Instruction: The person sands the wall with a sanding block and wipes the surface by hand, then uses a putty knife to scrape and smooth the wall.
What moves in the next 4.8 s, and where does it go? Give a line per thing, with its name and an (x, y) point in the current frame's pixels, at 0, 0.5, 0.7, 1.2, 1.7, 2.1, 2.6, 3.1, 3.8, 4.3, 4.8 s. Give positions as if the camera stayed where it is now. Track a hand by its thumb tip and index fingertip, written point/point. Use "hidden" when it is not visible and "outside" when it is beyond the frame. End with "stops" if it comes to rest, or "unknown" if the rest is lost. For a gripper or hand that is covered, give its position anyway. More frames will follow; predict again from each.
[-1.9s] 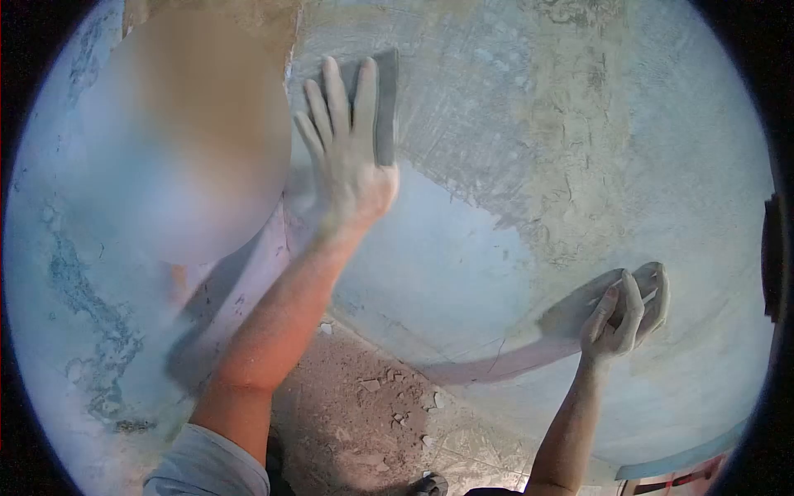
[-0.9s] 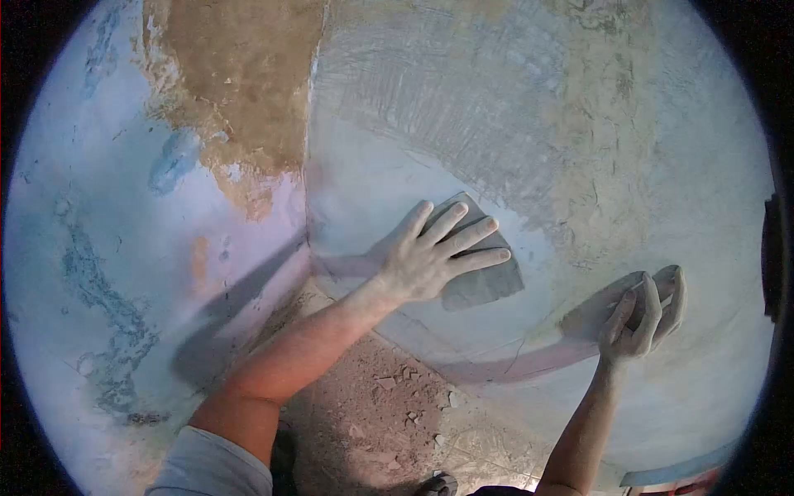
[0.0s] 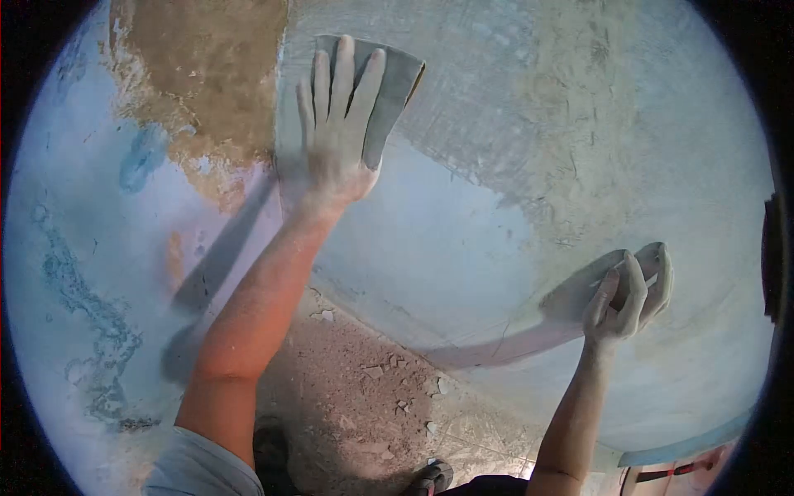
folded gray sandpaper sheet: (365, 97) (371, 106) (390, 16) (308, 256) (294, 152) (297, 209) (291, 233) (302, 215) (314, 216) (332, 202) (312, 257)
left hand: (386, 116)/(370, 55) (390, 129)/(403, 72) (416, 6)/outside (332, 263)/(316, 238) (339, 166)/(323, 126) (322, 205)/(300, 175) (308, 233)/(294, 217) (315, 232)/(303, 212) (335, 230)/(323, 201) (375, 217)/(370, 179) (336, 256)/(324, 231)

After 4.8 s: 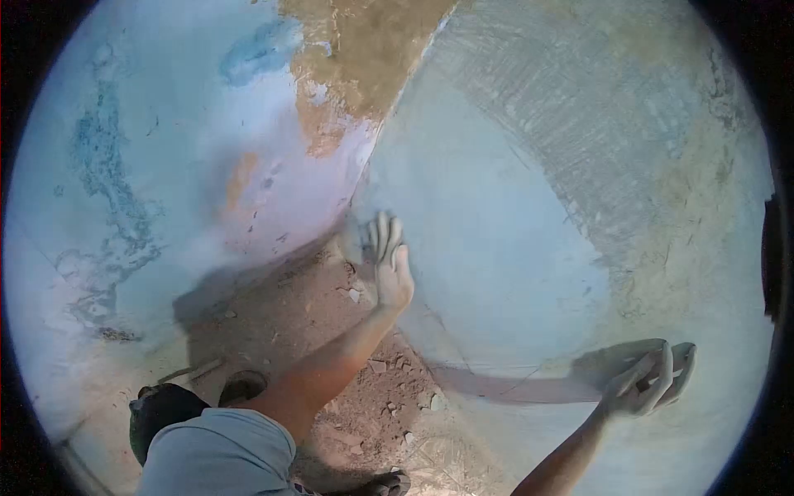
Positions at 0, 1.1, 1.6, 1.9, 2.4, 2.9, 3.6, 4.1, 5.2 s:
folded gray sandpaper sheet: (376, 236) (409, 195) (389, 243) (415, 202) (382, 256) (362, 234) (368, 230) (372, 230) (416, 329)
left hand: (401, 244)/(397, 215) (435, 217)/(429, 178) (417, 263)/(409, 232) (445, 216)/(437, 176) (405, 263)/(389, 235) (384, 241)/(370, 217) (386, 226)/(371, 205) (399, 228)/(387, 201) (423, 326)/(404, 317)

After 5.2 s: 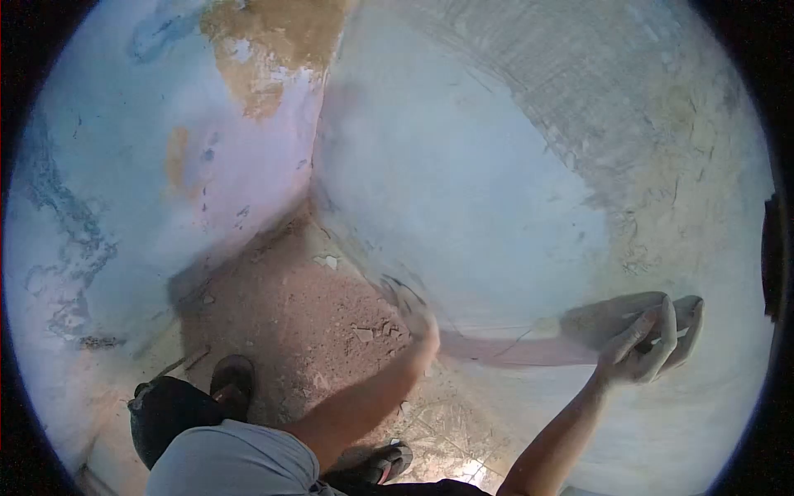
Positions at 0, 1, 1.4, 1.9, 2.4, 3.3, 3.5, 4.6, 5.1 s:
folded gray sandpaper sheet: (397, 293) (387, 262) (399, 261) (473, 333) (539, 245) (679, 192) (512, 210) hidden (385, 98)
left hand: (403, 288)/(383, 281) (396, 263)/(379, 250) (397, 248)/(365, 233) (495, 368)/(503, 356) (551, 288)/(559, 236) (691, 248)/(721, 211) (534, 265)/(559, 245) unknown
right hand: (661, 311)/(671, 298) (652, 307)/(662, 297) (646, 311)/(651, 304) (644, 310)/(651, 303) (645, 313)/(652, 308) (666, 305)/(687, 294) (693, 373)/(717, 359) (715, 371)/(739, 360) (713, 356)/(734, 342)

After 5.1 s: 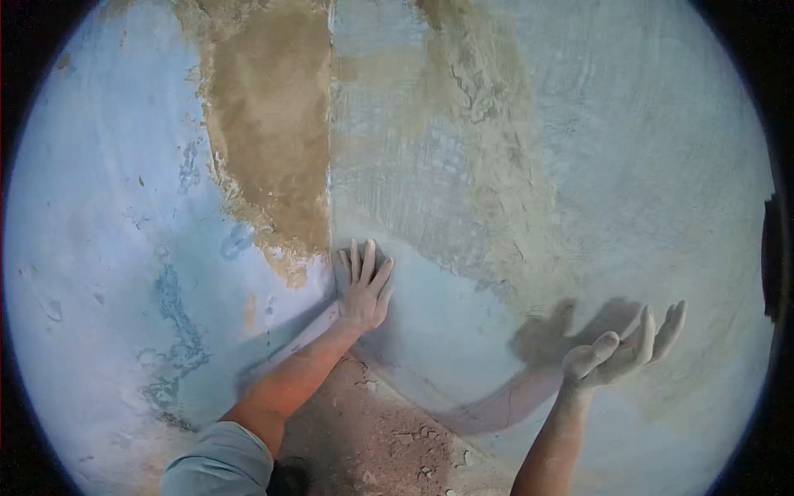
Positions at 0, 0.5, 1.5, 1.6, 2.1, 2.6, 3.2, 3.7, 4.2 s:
folded gray sandpaper sheet: (360, 267) (407, 127) (434, 191) (401, 173) outside (358, 71) (353, 58) (366, 189) (346, 149)
left hand: (390, 283)/(392, 253) (461, 138)/(455, 85) (387, 195)/(400, 195) (390, 201)/(409, 202) (352, 216)/(346, 202) (321, 211)/(317, 194) (316, 207)/(319, 198) (290, 200)/(289, 187) (278, 198)/(284, 187)
right hand: (619, 334)/(651, 305) (591, 329)/(614, 294) (425, 219)/(456, 170) (370, 176)/(441, 109) (355, 14)/outside (356, 102)/(334, 76) (351, 91)/(329, 69) (349, 236)/(335, 211) (327, 184)/(317, 153)

